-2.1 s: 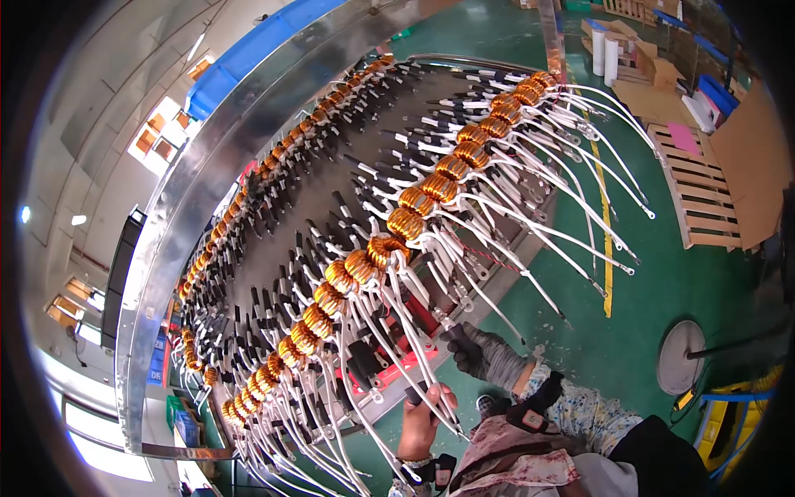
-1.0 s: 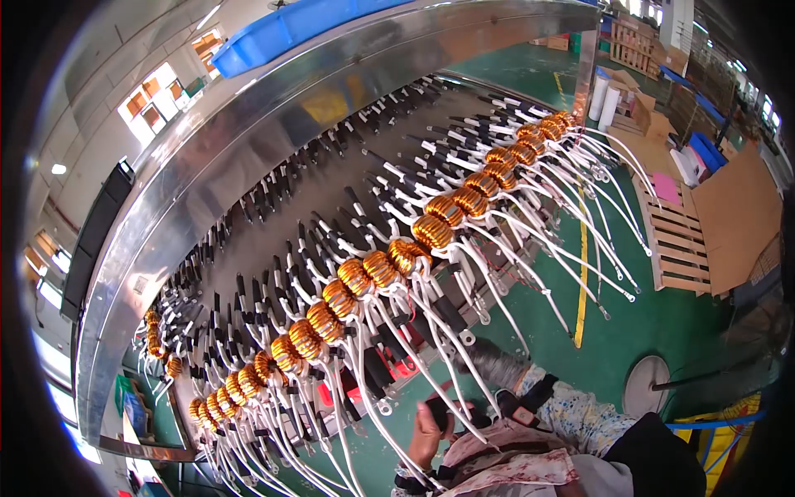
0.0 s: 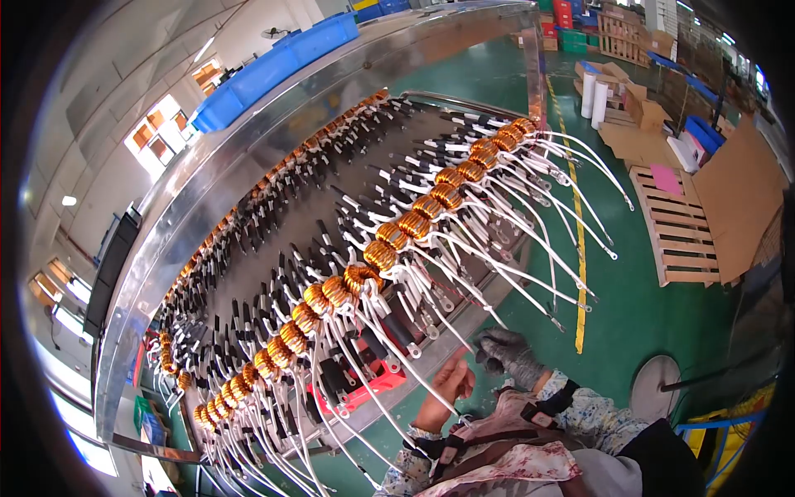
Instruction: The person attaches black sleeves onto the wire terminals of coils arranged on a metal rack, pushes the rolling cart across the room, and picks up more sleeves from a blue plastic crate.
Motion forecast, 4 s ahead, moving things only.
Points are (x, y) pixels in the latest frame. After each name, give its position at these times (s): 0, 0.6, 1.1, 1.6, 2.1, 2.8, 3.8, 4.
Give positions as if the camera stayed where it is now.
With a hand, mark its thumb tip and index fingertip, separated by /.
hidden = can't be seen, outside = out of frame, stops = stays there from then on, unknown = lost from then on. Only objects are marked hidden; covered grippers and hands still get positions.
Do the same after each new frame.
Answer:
black sleeve: (482, 353) hidden hidden hidden hidden (419, 329) (426, 319) (438, 316)
left hand: (458, 362)/(464, 350) (431, 377)/(440, 384) (432, 378)/(442, 387) (431, 379)/(440, 389) (432, 380)/(439, 389) (429, 381)/(440, 392) (421, 391)/(434, 393) (405, 413)/(417, 411)
right hand: (486, 339)/(478, 337) (447, 336)/(433, 338) (430, 356)/(421, 350) (426, 334)/(423, 327) (414, 321)/(419, 312) (427, 304)/(414, 314) (415, 330)/(413, 313) (423, 366)/(417, 369)

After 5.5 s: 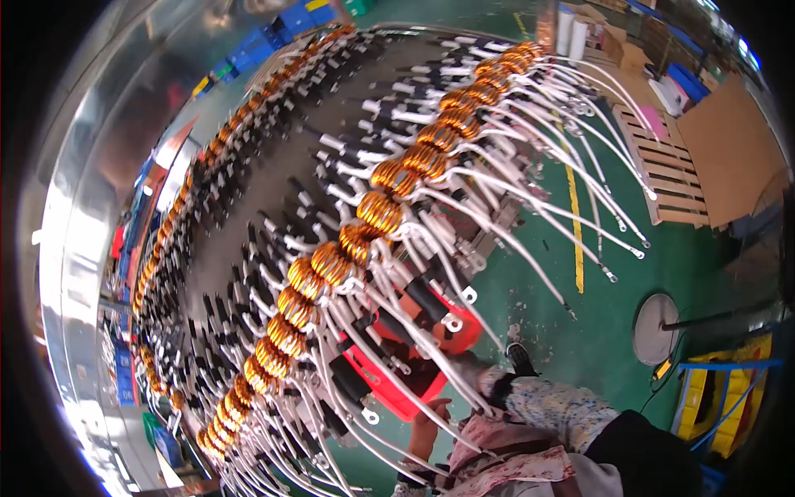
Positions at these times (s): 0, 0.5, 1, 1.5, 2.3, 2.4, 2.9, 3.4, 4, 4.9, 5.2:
red plastic bin of black sleeves: hidden hidden hidden hidden (428, 97) (428, 97) (428, 97) (428, 97) (420, 100) (474, 79) (477, 56)
red plastic bin with white label: (407, 354) (382, 328) (382, 328) hidden hidden hidden hidden hidden hidden hidden hidden
left hand: (440, 403)/(448, 399) (450, 396)/(455, 391) (573, 357)/(567, 355) (703, 180)/(695, 179) (594, 95)/(573, 102) (591, 82)/(570, 90) (549, 58)/(536, 68) (522, 56)/(514, 65) (528, 81)/(527, 90) (481, 104)/(478, 116) (477, 92)/(477, 110)
right hand: (439, 364)/(441, 364) (459, 358)/(455, 358) (594, 324)/(595, 323) (651, 259)/(648, 261) (647, 193)/(647, 196) (636, 169)/(637, 171) (560, 114)/(558, 115) (511, 97)/(509, 98) (438, 105)/(442, 109) (493, 66)/(490, 69) (497, 49)/(490, 53)

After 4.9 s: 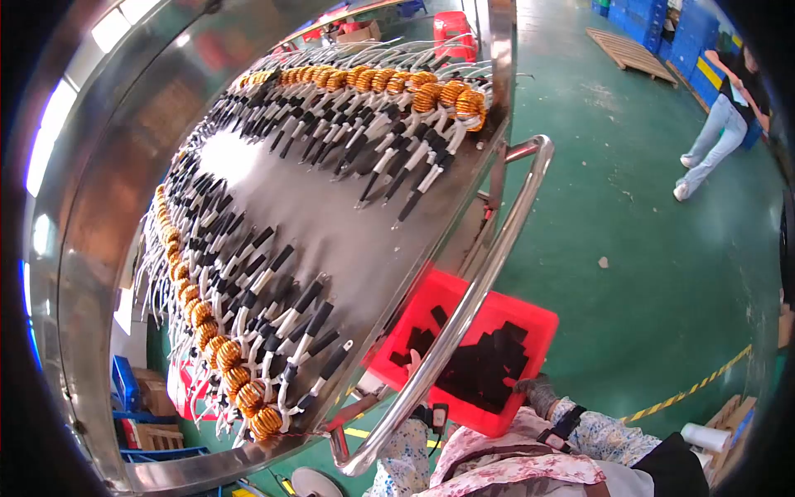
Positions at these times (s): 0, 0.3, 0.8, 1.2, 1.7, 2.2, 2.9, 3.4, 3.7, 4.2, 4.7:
red plastic bin of black sleeves: (466, 350) (463, 365) (464, 371) (471, 363) (476, 364) (462, 369) (457, 345) (428, 326) (420, 325) stops
bunch of black sleeves: hidden hidden hidden hidden hidden (467, 400) (439, 387) (434, 409) (445, 424) (443, 464) outside
left hand: (436, 357)/(418, 350) (458, 352)/(426, 350) (486, 420)/(500, 377) (475, 390)/(498, 369) (466, 411)/(480, 390) (461, 404)/(467, 393) (437, 373)/(436, 360) (424, 399)/(417, 385) (434, 417)/(433, 406) (444, 468)/(442, 456) outside
right hand: (514, 381)/(515, 375) (519, 398)/(521, 382) (522, 406)/(525, 396) (519, 403)/(523, 400) (525, 407)/(530, 407) (514, 405)/(520, 406) (503, 379)/(506, 378) (457, 356)/(455, 354) (436, 392)/(436, 399) (452, 451)/(456, 449) (415, 496)/(407, 488)

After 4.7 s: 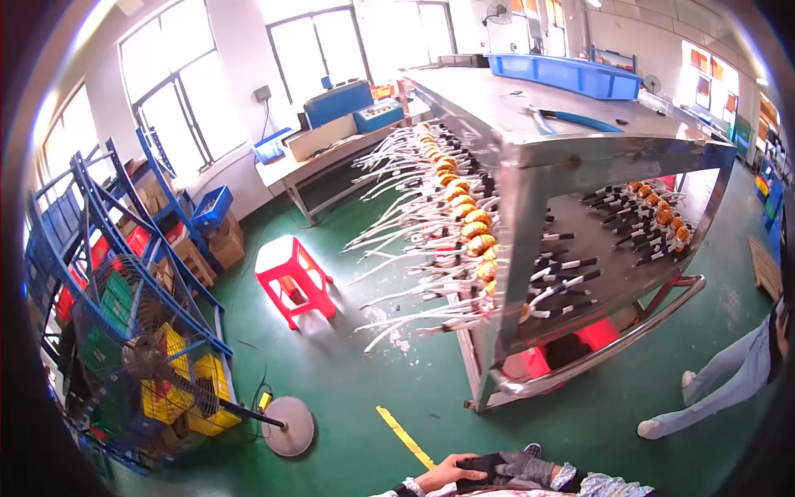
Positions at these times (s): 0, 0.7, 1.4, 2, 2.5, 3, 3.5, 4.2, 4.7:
bunch of black sleeves: (479, 470) (323, 427) (280, 283) (295, 231) (326, 190) (355, 170) (355, 179) (373, 194) (359, 179)
black sleeve: hidden hidden (326, 279) (317, 209) (392, 211) (396, 207) (326, 118) (401, 206) (411, 201)
left hand: (483, 472)/(486, 462) (323, 427)/(324, 420) (280, 282)/(284, 278) (295, 230)/(301, 228) (324, 189)/(333, 188) (351, 171)/(364, 171) (350, 179)/(360, 182) (371, 194)/(379, 197) (357, 179)/(366, 180)
right hand: (497, 466)/(490, 458) (322, 401)/(317, 391) (335, 272)/(329, 279) (330, 207)/(328, 212) (397, 210)/(399, 214) (403, 209)/(406, 214) (328, 126)/(337, 125) (408, 206)/(411, 213) (417, 203)/(419, 209)

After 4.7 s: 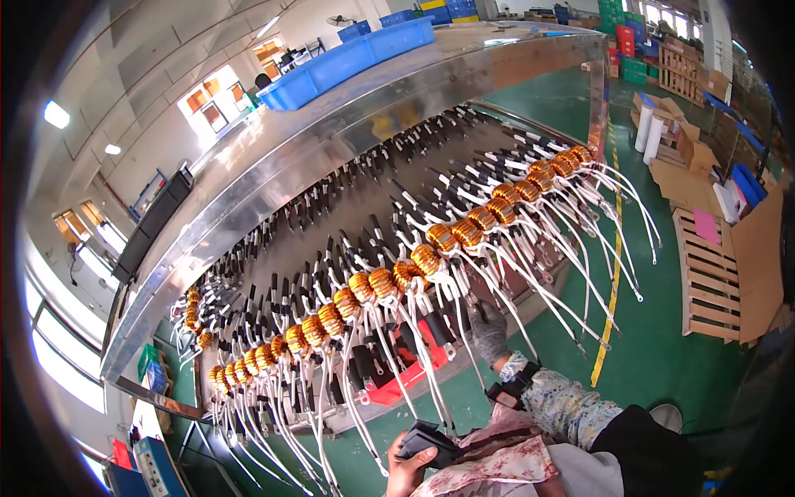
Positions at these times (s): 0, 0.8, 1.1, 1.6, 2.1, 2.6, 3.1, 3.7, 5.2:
bunch of black sleeves: (430, 445) (451, 427) (457, 421) (456, 420) (459, 419) (460, 422) (455, 421) (453, 427) (523, 382)
black sleeve: (477, 307) (472, 299) (475, 307) (473, 296) stops
left hand: (433, 449)/(428, 430) (459, 430)/(453, 412) (465, 424)/(460, 406) (466, 423)/(462, 405) (470, 423)/(465, 403) (469, 425)/(465, 407) (464, 424)/(461, 406) (463, 430)/(460, 410) (529, 377)/(529, 360)
right hand: (473, 304)/(471, 309) (477, 287)/(471, 300) (476, 305)/(472, 303) (465, 307)/(475, 295) (469, 301)/(473, 284) (463, 306)/(468, 289) (466, 337)/(473, 321) (443, 338)/(452, 318) (521, 324)/(516, 313)

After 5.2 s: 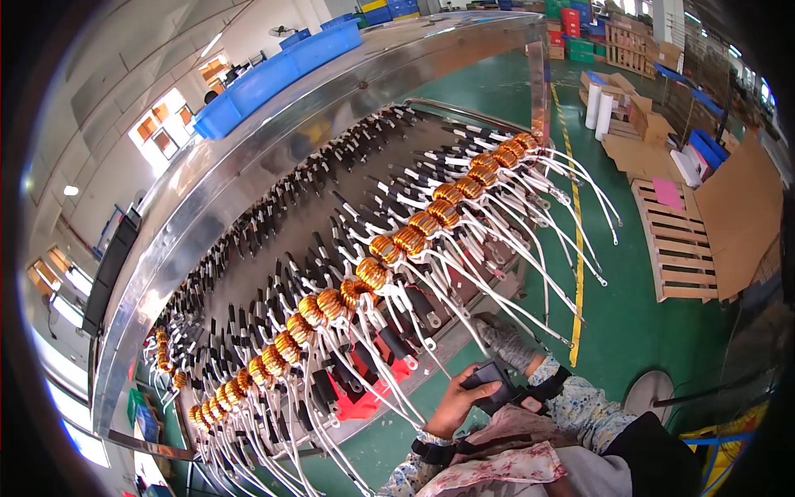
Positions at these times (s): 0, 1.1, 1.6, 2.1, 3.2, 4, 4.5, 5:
bunch of black sleeves: (489, 386) (464, 409) (447, 405) (448, 400) (485, 375) (474, 351) (466, 357) (467, 360)
black sleeve: (482, 331) (458, 306) (455, 305) (447, 301) (444, 290) stops
black sleeve: hidden hidden hidden hidden hidden (503, 300) (473, 290) (461, 289)
left hand: (494, 382)/(492, 364) (472, 406)/(469, 393) (460, 404)/(455, 389) (458, 397)/(449, 381) (496, 371)/(491, 355) (475, 345)/(474, 328) (468, 348)/(467, 336) (468, 355)/(465, 340)
right hand: (479, 327)/(473, 316) (461, 281)/(447, 297) (450, 296)/(450, 291) (450, 283)/(444, 287) (503, 346)/(502, 331) (504, 301)/(499, 298) (466, 290)/(467, 284) (463, 271)/(455, 278)

